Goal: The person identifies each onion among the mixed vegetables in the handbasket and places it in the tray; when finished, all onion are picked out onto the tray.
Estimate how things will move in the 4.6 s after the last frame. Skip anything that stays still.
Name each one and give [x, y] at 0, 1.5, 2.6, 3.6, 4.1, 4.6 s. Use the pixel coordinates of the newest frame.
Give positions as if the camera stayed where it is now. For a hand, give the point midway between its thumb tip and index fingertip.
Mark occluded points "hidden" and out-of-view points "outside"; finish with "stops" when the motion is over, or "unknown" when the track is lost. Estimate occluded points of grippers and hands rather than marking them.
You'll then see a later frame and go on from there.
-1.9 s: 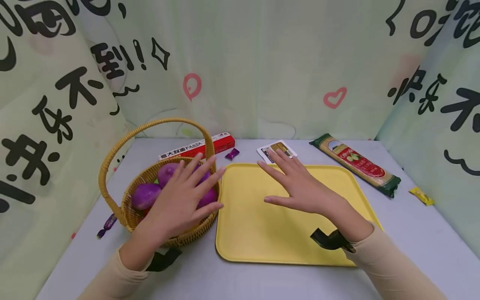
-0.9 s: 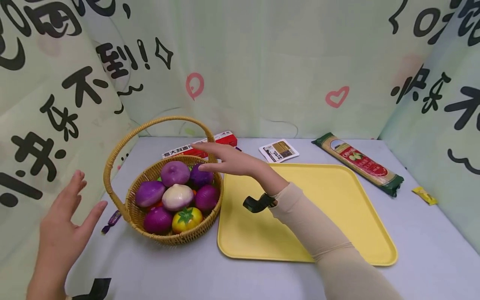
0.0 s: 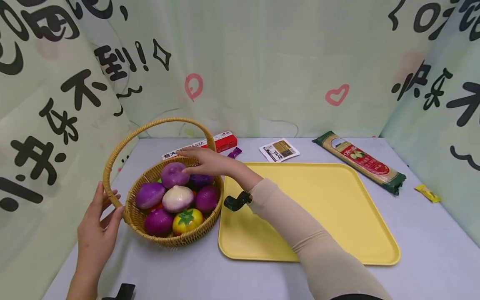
light purple onion: [175, 175] [172, 174] [173, 169] [201, 174] [223, 164] [249, 161]
right hand: [188, 163] [176, 174] [176, 170] [202, 175] [225, 165] [250, 162]

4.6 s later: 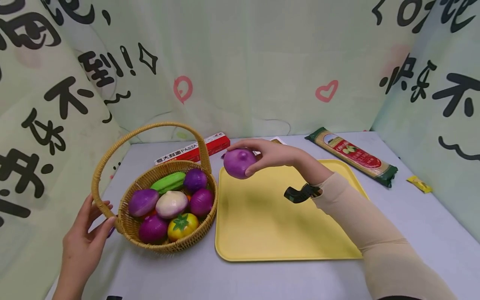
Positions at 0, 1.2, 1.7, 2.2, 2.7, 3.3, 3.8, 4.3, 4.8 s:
light purple onion: [239, 163] [246, 161] [244, 164] [240, 166] [240, 171] [239, 174] stops

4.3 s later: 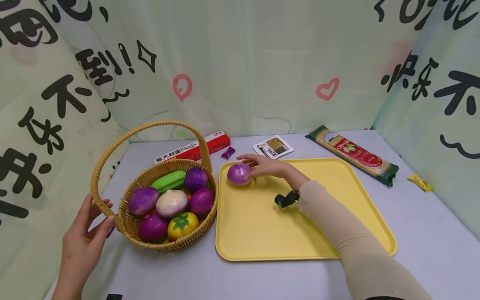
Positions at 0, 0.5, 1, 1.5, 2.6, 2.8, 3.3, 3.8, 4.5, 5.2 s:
right hand: [247, 168] [249, 164] [248, 155] [242, 154] [212, 169] [203, 172] [188, 181] [182, 183] [176, 196] [175, 200]

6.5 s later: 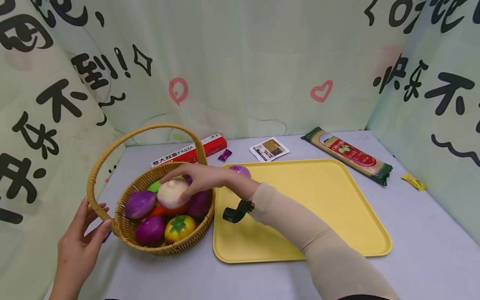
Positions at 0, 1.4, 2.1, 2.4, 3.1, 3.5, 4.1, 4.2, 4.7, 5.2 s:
white onion: [173, 193] [207, 186] [215, 182] [221, 180] [244, 170] [257, 167] [265, 166] [266, 166] [272, 166] [274, 168]
right hand: [178, 191] [212, 185] [220, 179] [226, 177] [248, 167] [261, 164] [268, 164] [269, 164] [275, 164] [277, 165]

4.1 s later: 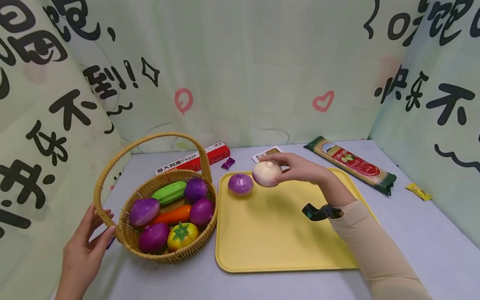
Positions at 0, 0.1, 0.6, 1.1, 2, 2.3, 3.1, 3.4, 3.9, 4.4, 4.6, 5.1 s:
white onion: [267, 173] [269, 173] [274, 174] [276, 175] [278, 182] stops
right hand: [270, 171] [272, 171] [277, 171] [279, 172] [282, 178] [282, 180] [287, 177] [289, 173] [288, 171] [285, 167] [279, 166] [242, 169]

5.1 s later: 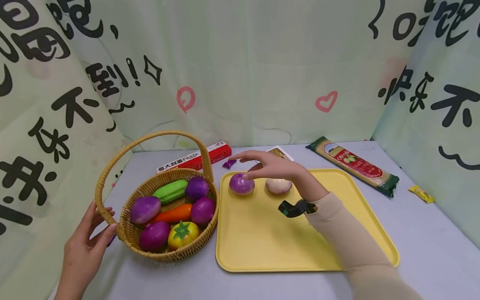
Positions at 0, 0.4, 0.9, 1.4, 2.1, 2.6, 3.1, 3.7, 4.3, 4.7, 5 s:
right hand: [243, 169] [214, 170] [186, 175] [165, 181] [152, 189] [148, 193] [146, 196] [145, 206] [145, 210] [146, 208] [147, 204]

